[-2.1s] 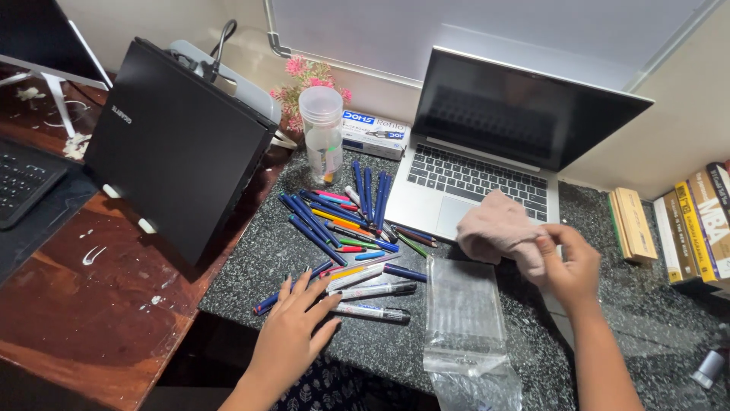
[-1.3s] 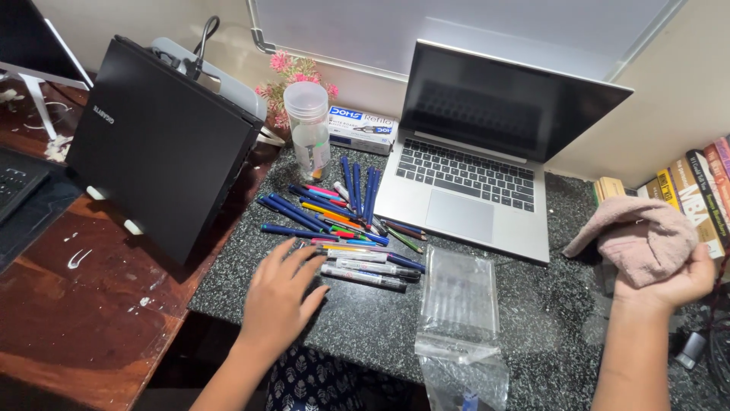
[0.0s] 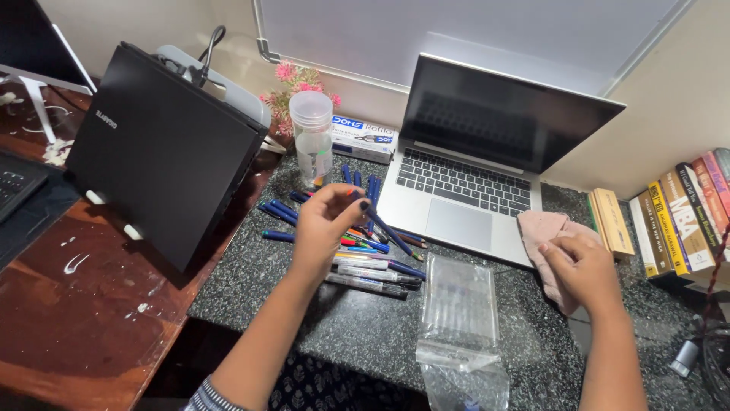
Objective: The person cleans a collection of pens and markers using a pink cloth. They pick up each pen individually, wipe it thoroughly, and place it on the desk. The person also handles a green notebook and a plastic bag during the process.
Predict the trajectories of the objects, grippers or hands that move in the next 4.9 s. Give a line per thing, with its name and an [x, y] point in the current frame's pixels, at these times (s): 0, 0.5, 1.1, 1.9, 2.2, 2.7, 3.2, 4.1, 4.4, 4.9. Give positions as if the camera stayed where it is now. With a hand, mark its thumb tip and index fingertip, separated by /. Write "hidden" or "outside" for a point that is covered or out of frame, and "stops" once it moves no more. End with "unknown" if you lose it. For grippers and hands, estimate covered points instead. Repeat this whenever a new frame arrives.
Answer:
pink cloth: [550, 245] [599, 256] [519, 248] [520, 262] [518, 266] [510, 267] [507, 255] [514, 272] [576, 271] [570, 272]
blue pen: [386, 228] [464, 221] [470, 215] [478, 225] [480, 219] [454, 197] [516, 240] [521, 227] [617, 204] [574, 219]
left hand: [363, 203]/[361, 194] [444, 199]/[440, 202] [460, 233]/[451, 234] [458, 235]/[462, 235] [452, 224]/[456, 220] [444, 205]/[452, 208] [473, 262]/[484, 265] [460, 238]/[472, 225] [419, 190]/[426, 183] [383, 197]/[366, 191]
right hand: [543, 249]/[552, 244] [654, 248]/[621, 249] [466, 265]/[476, 249] [467, 259]/[488, 235] [473, 260]/[494, 241] [488, 255]/[504, 238] [522, 253]/[535, 235] [537, 247]/[540, 235] [613, 233]/[623, 232] [587, 247]/[606, 244]

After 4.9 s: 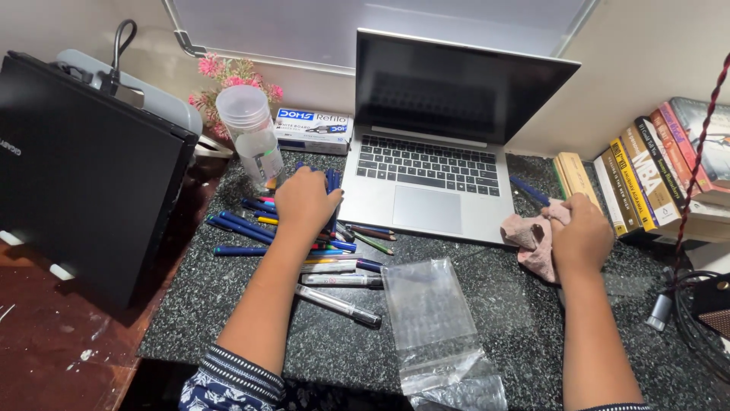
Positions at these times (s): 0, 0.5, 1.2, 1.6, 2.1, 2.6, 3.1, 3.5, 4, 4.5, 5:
pink cloth: [536, 240] [538, 247] [564, 252] [549, 224] [473, 236] [463, 251] [436, 244] [466, 245] [459, 247] [468, 239] [444, 255]
blue pen: [332, 186] [333, 180] [366, 174] [428, 212] [424, 219] [419, 228] [418, 224] [442, 231] [447, 226] [433, 215] [439, 218]
left hand: [339, 192]/[320, 188] [343, 196]/[321, 193] [365, 184]/[358, 182] [415, 223]/[418, 217] [411, 230]/[413, 227] [419, 235]/[420, 227] [415, 230]/[416, 225] [425, 244]/[435, 234] [432, 248]/[433, 237] [424, 234]/[422, 222] [431, 245]/[412, 237]
right hand: [550, 212]/[566, 207] [541, 220]/[563, 211] [591, 206]/[587, 204] [590, 190]/[601, 190] [432, 236]/[415, 217] [431, 244]/[433, 220] [439, 241]/[435, 221] [469, 220]/[473, 205] [473, 215]/[469, 202] [499, 201]/[486, 194] [444, 230]/[446, 214]

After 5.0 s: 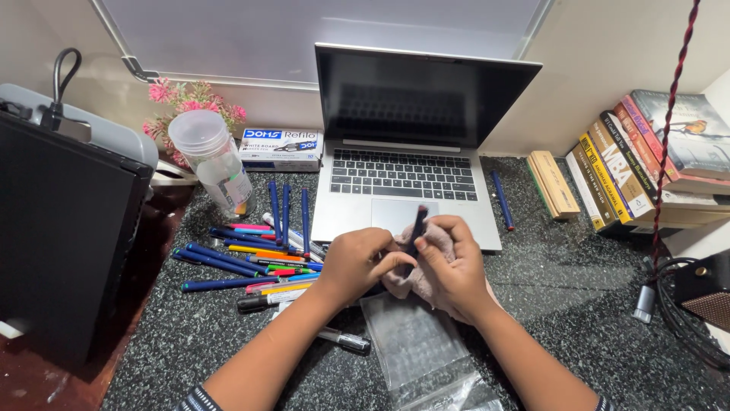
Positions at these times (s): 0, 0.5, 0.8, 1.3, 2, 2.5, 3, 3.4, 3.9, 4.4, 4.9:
pink cloth: [424, 268] [431, 269] [467, 278] [465, 272] [473, 273] [473, 273] [441, 278] [457, 284] [457, 284] [457, 284] [442, 294]
blue pen: [415, 232] [412, 243] [406, 236] [397, 226] [401, 221] [362, 218] [420, 235] [494, 198] [523, 198] [506, 205] [506, 205]
left hand: [410, 260]/[390, 253] [400, 250]/[401, 224] [404, 250]/[416, 234] [365, 219]/[367, 209] [370, 215]/[372, 202] [345, 196]/[359, 178] [394, 239]/[404, 247] [397, 251]/[411, 243] [400, 266]/[410, 255] [344, 212]/[338, 206] [310, 218]/[297, 219]
right hand: [421, 244]/[421, 227] [414, 260]/[417, 237] [414, 262]/[406, 234] [422, 249]/[415, 226] [419, 239]/[421, 226] [429, 237]/[427, 241] [415, 254]/[409, 225] [522, 201]/[504, 189] [528, 217]/[533, 210] [486, 211]/[488, 209] [420, 275]/[414, 255]

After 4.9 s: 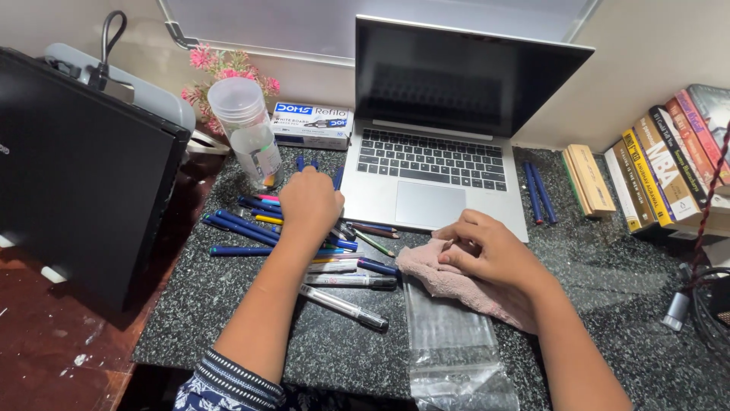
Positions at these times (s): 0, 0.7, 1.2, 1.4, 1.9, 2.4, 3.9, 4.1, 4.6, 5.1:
pink cloth: [462, 280] [465, 250] [465, 255] [468, 253] [460, 254] [458, 262] [473, 266] [472, 266] [476, 268] [471, 272]
blue pen: [338, 179] [459, 200] [449, 216] [445, 223] [457, 204] [467, 213] [440, 216] [432, 205] [432, 206] [419, 157]
left hand: [336, 193]/[322, 192] [428, 229]/[427, 229] [439, 251]/[431, 237] [436, 237]/[433, 226] [434, 230]/[428, 223] [439, 244]/[434, 228] [421, 222]/[433, 207] [396, 205]/[410, 191] [408, 199]/[412, 194] [366, 168]/[366, 162]
right hand: [442, 258]/[438, 238] [468, 221]/[473, 188] [470, 213]/[462, 204] [479, 209]/[475, 200] [468, 218]/[470, 195] [464, 228]/[464, 207] [446, 243]/[433, 219] [451, 241]/[434, 217] [453, 221]/[450, 233] [449, 246]/[432, 212]

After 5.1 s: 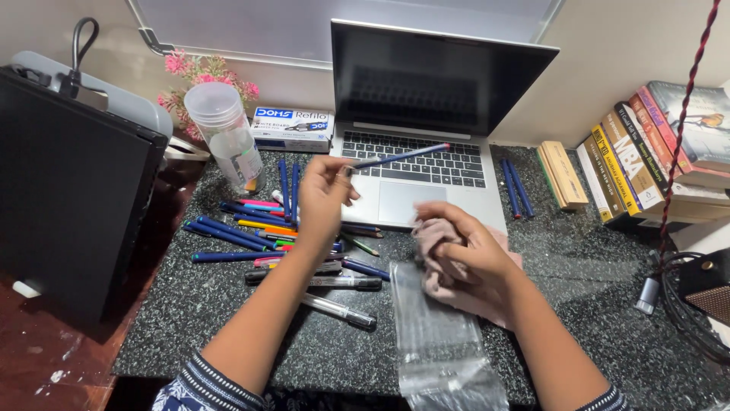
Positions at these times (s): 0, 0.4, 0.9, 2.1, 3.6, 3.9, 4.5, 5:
pink cloth: [456, 268] [454, 278] [454, 278] [454, 278] [446, 250] [448, 256] [463, 254] [453, 258]
blue pen: [399, 156] [463, 199] [547, 171] [529, 193] stops
blue pen: [295, 192] [295, 192] hidden [323, 172] [407, 226] [413, 221] [424, 212] [431, 220]
left hand: [350, 170]/[349, 163] [411, 222]/[409, 216] [335, 190]/[322, 185] [315, 182]/[308, 178] [410, 243]/[412, 224] [410, 240]/[413, 225] [408, 229]/[409, 217] [418, 237]/[414, 226]
right hand: [434, 244]/[416, 211] [461, 204]/[447, 202] [545, 189]/[554, 185] [537, 192]/[532, 183] [441, 231]/[440, 211] [447, 238]/[438, 222] [466, 211]/[457, 204] [446, 234]/[438, 222]

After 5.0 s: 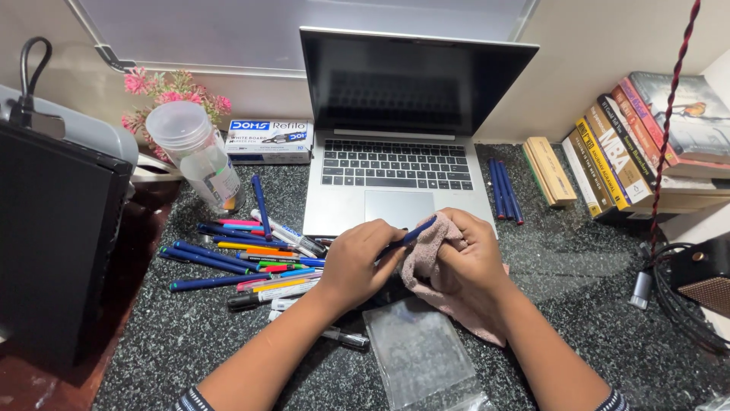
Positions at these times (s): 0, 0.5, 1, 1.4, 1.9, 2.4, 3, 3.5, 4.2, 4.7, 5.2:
pink cloth: [439, 268] [439, 270] [440, 269] [443, 268] [469, 279] [466, 286] [465, 287] [465, 287] [465, 287] [449, 288] [450, 290]
blue pen: [413, 234] [404, 233] [410, 231] [438, 224] [402, 229] [385, 216] [427, 237] [550, 163] [519, 193] stops
blue pen: [261, 205] [261, 205] [261, 205] [261, 205] [261, 205] [261, 205] [261, 205] [261, 205] [261, 205] [252, 184] [323, 178]
left hand: [402, 250]/[397, 239] [395, 240]/[392, 230] [402, 245]/[401, 234] [403, 246]/[414, 215] [394, 234]/[400, 226] [383, 223]/[388, 213] [394, 243]/[408, 224] [379, 224]/[381, 201] [311, 194]/[308, 178] [279, 207]/[263, 202] [309, 189]/[303, 178]
right hand: [431, 244]/[422, 232] [431, 251]/[425, 233] [428, 248]/[408, 222] [426, 243]/[438, 220] [413, 252]/[414, 226] [416, 247]/[415, 232] [415, 246]/[416, 215] [555, 181]/[560, 172] [526, 198]/[527, 193] [424, 242]/[428, 224] [423, 268]/[419, 247]

